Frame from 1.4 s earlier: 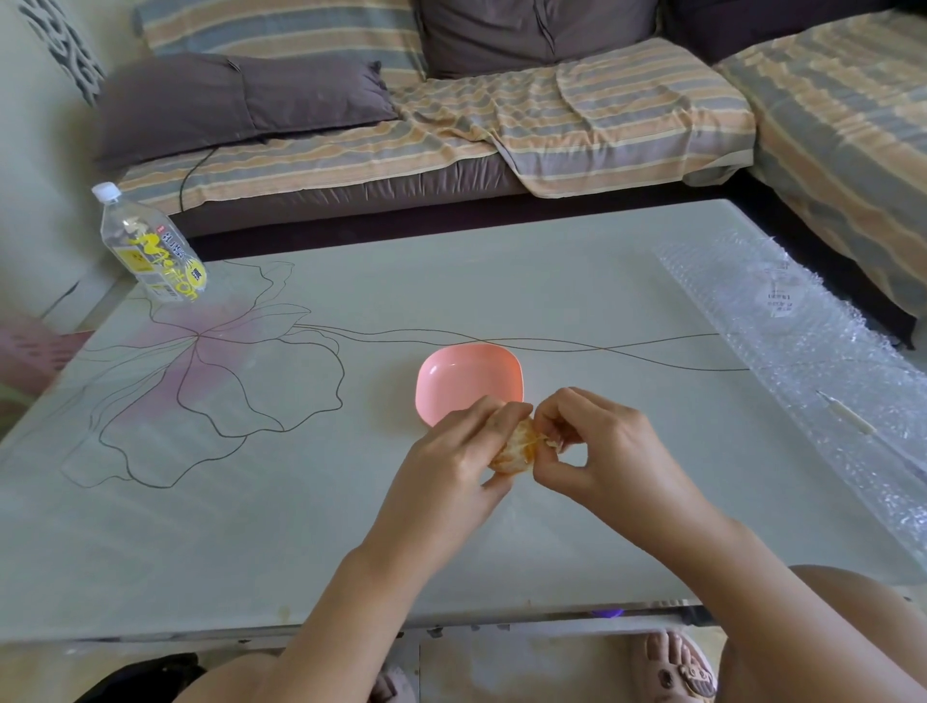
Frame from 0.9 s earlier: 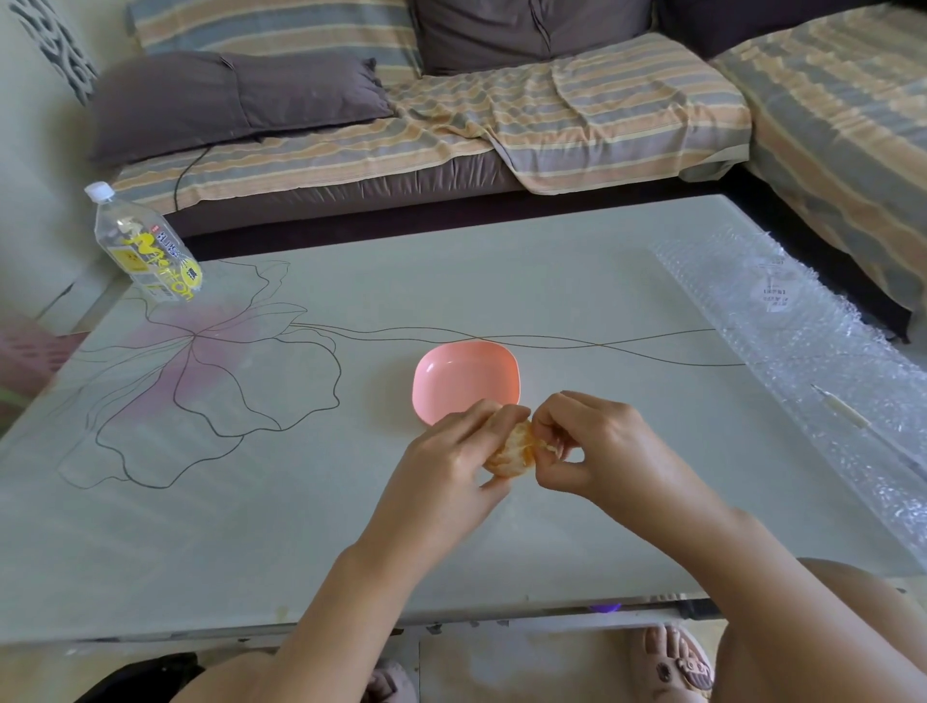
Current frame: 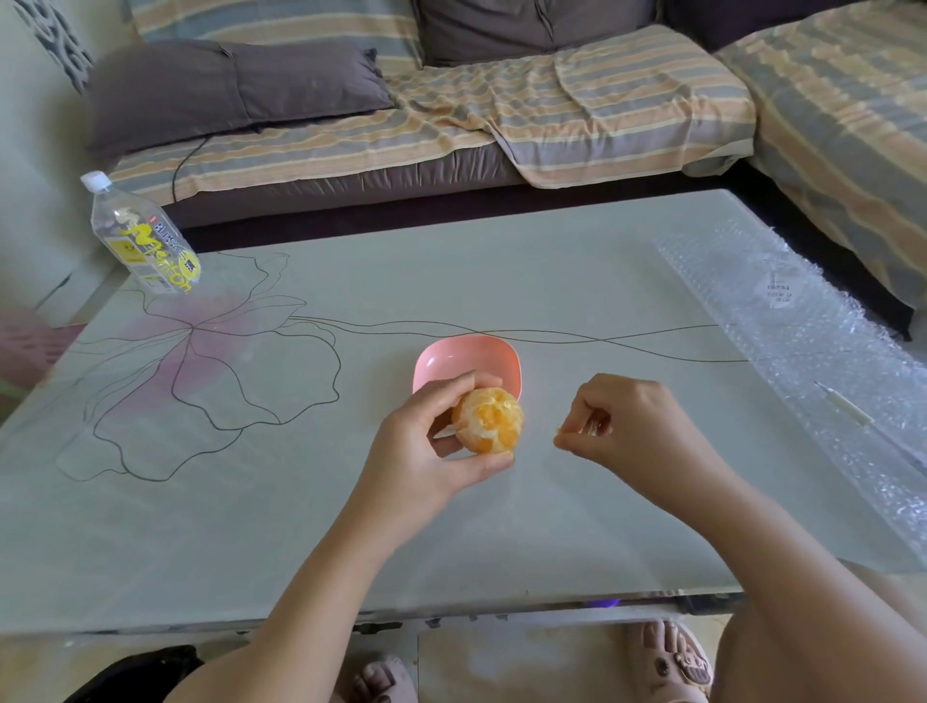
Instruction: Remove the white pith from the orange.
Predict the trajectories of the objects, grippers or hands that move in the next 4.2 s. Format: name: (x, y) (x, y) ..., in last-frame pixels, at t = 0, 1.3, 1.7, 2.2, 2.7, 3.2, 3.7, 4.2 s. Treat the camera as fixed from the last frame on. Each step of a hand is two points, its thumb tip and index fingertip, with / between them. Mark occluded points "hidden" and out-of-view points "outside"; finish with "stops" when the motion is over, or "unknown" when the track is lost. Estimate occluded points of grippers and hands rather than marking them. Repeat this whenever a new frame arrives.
peeled orange: (488, 422) (482, 436) (500, 402) (511, 418) (503, 420) (508, 428) (496, 405) (497, 419)
left hand: (515, 463)/(503, 387) (511, 465)/(496, 423) (501, 425)/(495, 386) (534, 461)/(513, 386) (524, 462)/(498, 382) (530, 474)/(504, 392) (526, 446)/(499, 377) (533, 463)/(519, 394)
right hand: (562, 438)/(575, 446) (519, 450)/(514, 441) (536, 411)/(529, 394) (531, 428)/(532, 406) (530, 441)/(535, 433) (541, 447)/(547, 444) (524, 424)/(532, 415) (527, 432)/(527, 428)

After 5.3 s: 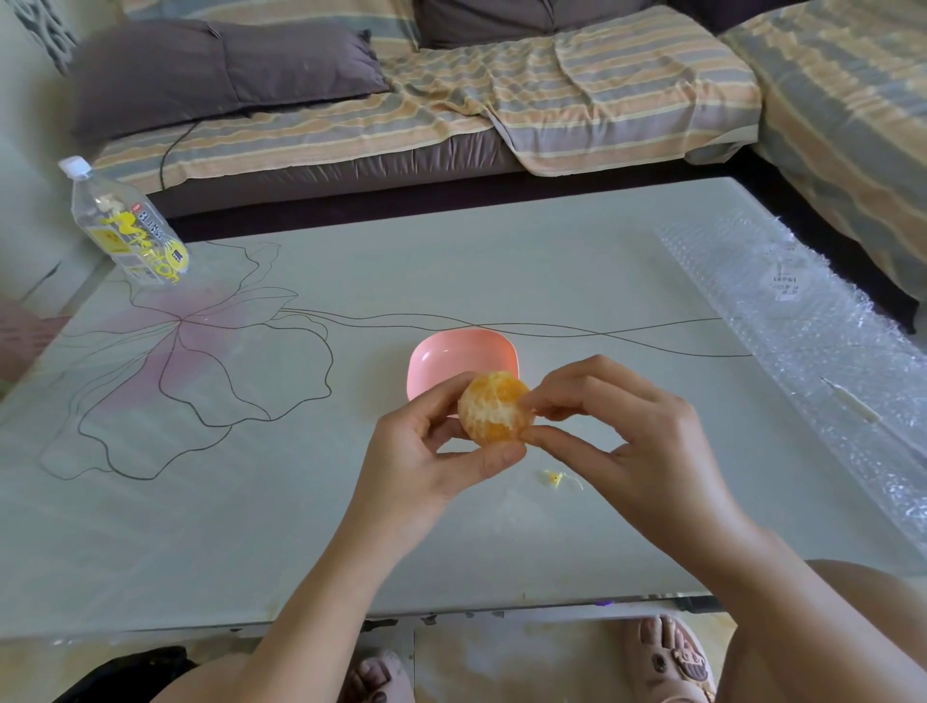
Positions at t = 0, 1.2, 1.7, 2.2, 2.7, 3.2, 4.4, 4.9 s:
peeled orange: (495, 409) (498, 418) (502, 414) (493, 414) (505, 418) (490, 405) (499, 437) (494, 446)
left hand: (530, 453)/(513, 381) (522, 453)/(504, 378) (531, 455)/(507, 375) (534, 448)/(499, 373) (538, 458)/(513, 380) (518, 444)/(512, 392) (496, 454)/(510, 417) (504, 447)/(519, 427)
right hand: (527, 426)/(525, 406) (547, 420)/(543, 433) (539, 424)/(538, 429) (534, 430)/(525, 428) (546, 434)/(542, 431) (548, 411)/(573, 413) (563, 400)/(537, 393) (530, 437)/(520, 437)

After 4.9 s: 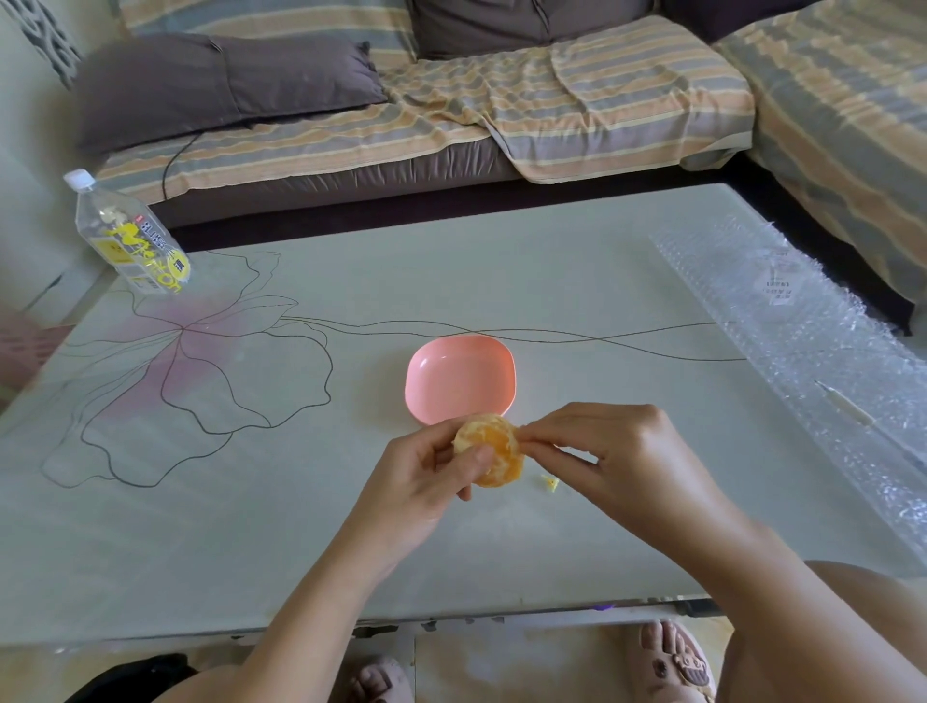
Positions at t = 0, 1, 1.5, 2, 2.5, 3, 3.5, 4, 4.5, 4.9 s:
peeled orange: (488, 451) (478, 442) (481, 444) (487, 458) (482, 442) (486, 455) (481, 437) (480, 442) (477, 433) (476, 435)
left hand: (498, 452)/(514, 432) (511, 469)/(498, 406) (511, 478)/(498, 402) (501, 490)/(504, 439) (510, 474)/(505, 418) (514, 485)/(507, 446) (514, 469)/(506, 417) (513, 473)/(493, 418) (516, 464)/(498, 408) (517, 469)/(504, 421)
right hand: (524, 442)/(514, 442) (509, 450)/(534, 447) (505, 456)/(516, 450) (522, 458)/(530, 473) (511, 448)/(515, 449) (521, 450)/(547, 452) (507, 453)/(507, 433) (510, 450)/(541, 450) (504, 450)/(498, 421) (511, 426)/(506, 422)

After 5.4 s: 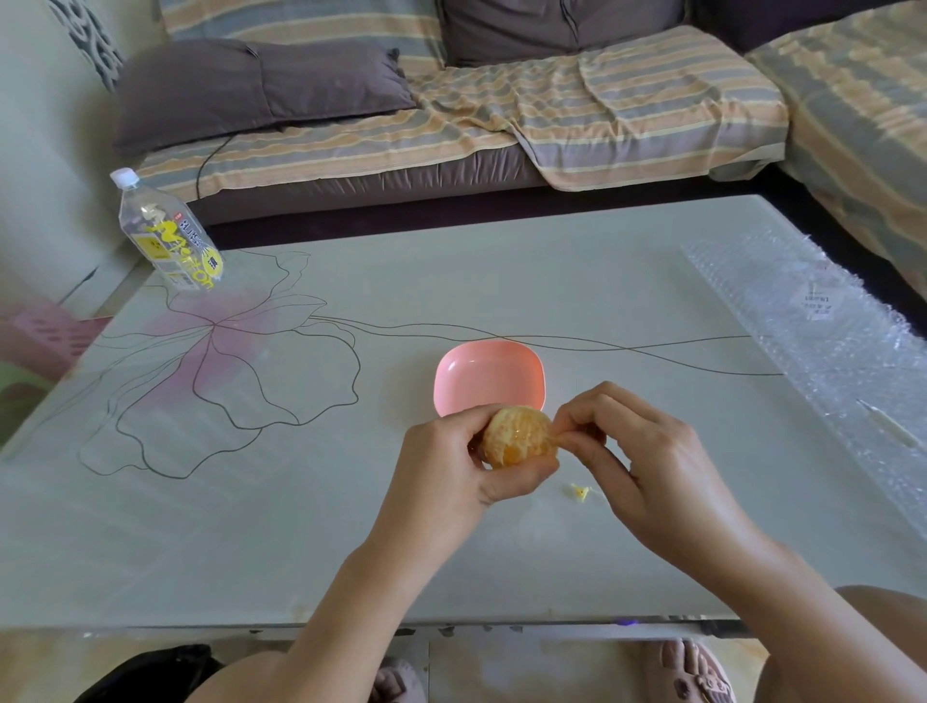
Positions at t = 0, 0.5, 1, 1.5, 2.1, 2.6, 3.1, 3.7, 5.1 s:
peeled orange: (519, 439) (513, 429) (497, 421) (483, 413) (513, 438) (518, 442) (525, 443) (528, 428) (547, 447)
left hand: (560, 465)/(544, 429) (554, 451)/(534, 420) (530, 441)/(508, 411) (498, 414)/(506, 406) (537, 482)/(519, 406) (547, 480)/(527, 411) (548, 473)/(525, 413) (561, 467)/(531, 401) (573, 497)/(562, 427)
right hand: (567, 427)/(556, 437) (562, 435)/(558, 448) (569, 439)/(564, 453) (568, 461)/(563, 465) (610, 454)/(575, 459) (579, 435)/(592, 457) (558, 451)/(565, 455) (583, 456)/(591, 461) (583, 440)/(563, 409)

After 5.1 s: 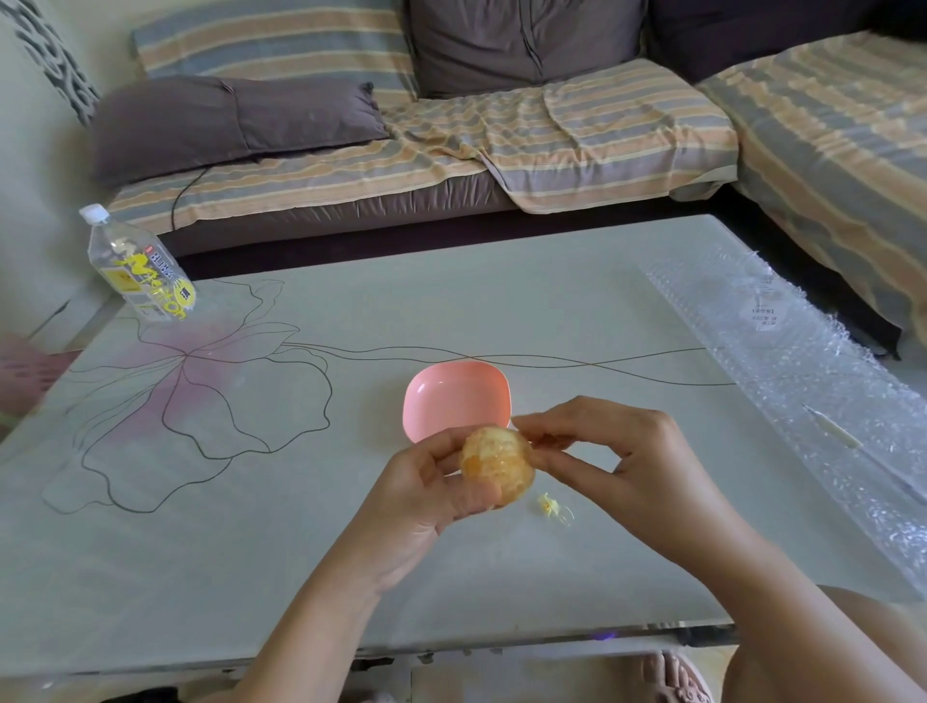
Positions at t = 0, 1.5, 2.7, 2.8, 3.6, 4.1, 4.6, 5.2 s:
peeled orange: (497, 464) (497, 456) (501, 477) (504, 482) (505, 474) (480, 451) (482, 443) (501, 447)
left hand: (515, 510)/(514, 444) (503, 449)/(524, 451) (516, 481)/(531, 469) (520, 484)/(532, 477) (511, 509)/(519, 443) (490, 481)/(499, 438) (486, 475)/(487, 429) (509, 469)/(513, 427)
right hand: (531, 455)/(511, 426) (535, 444)/(515, 428) (533, 456)/(512, 449) (537, 457)/(519, 457) (545, 452)/(541, 457) (567, 474)/(535, 465) (568, 452)/(549, 457) (537, 443)/(523, 432)

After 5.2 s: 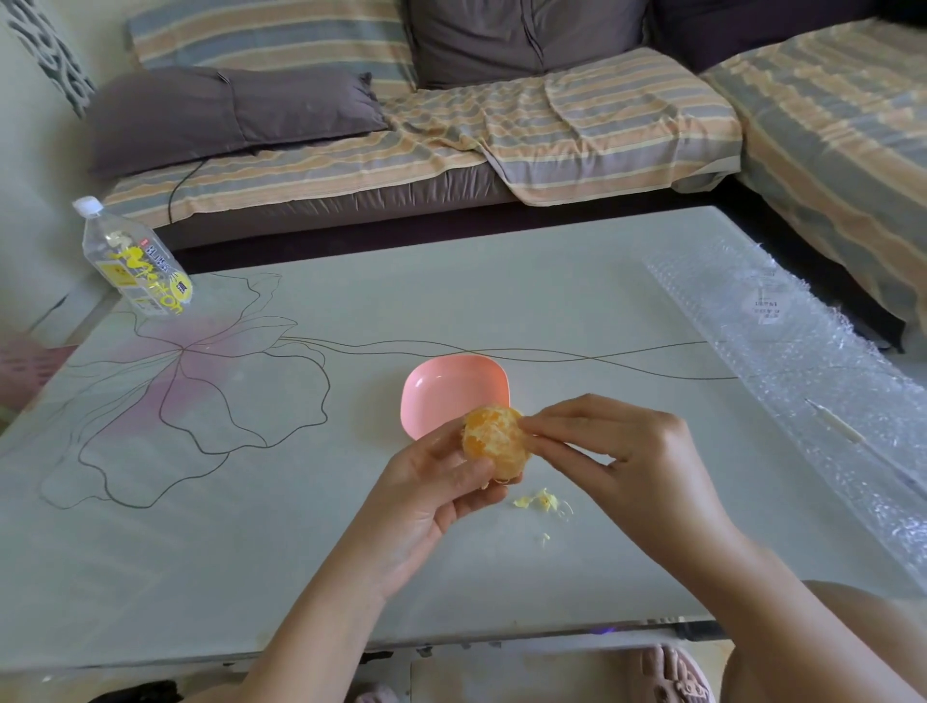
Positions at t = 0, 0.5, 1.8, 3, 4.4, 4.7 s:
peeled orange: (497, 442) (492, 448) (501, 466) (479, 448) (499, 468) (502, 477)
left hand: (505, 465)/(510, 422) (510, 467)/(508, 424) (534, 496)/(523, 435) (498, 476)/(495, 427) (519, 484)/(510, 453) (525, 496)/(519, 458)
right hand: (534, 438)/(520, 427) (534, 438)/(523, 446) (550, 460)/(545, 464) (556, 427)/(529, 421) (541, 443)/(534, 453) (543, 441)/(536, 453)

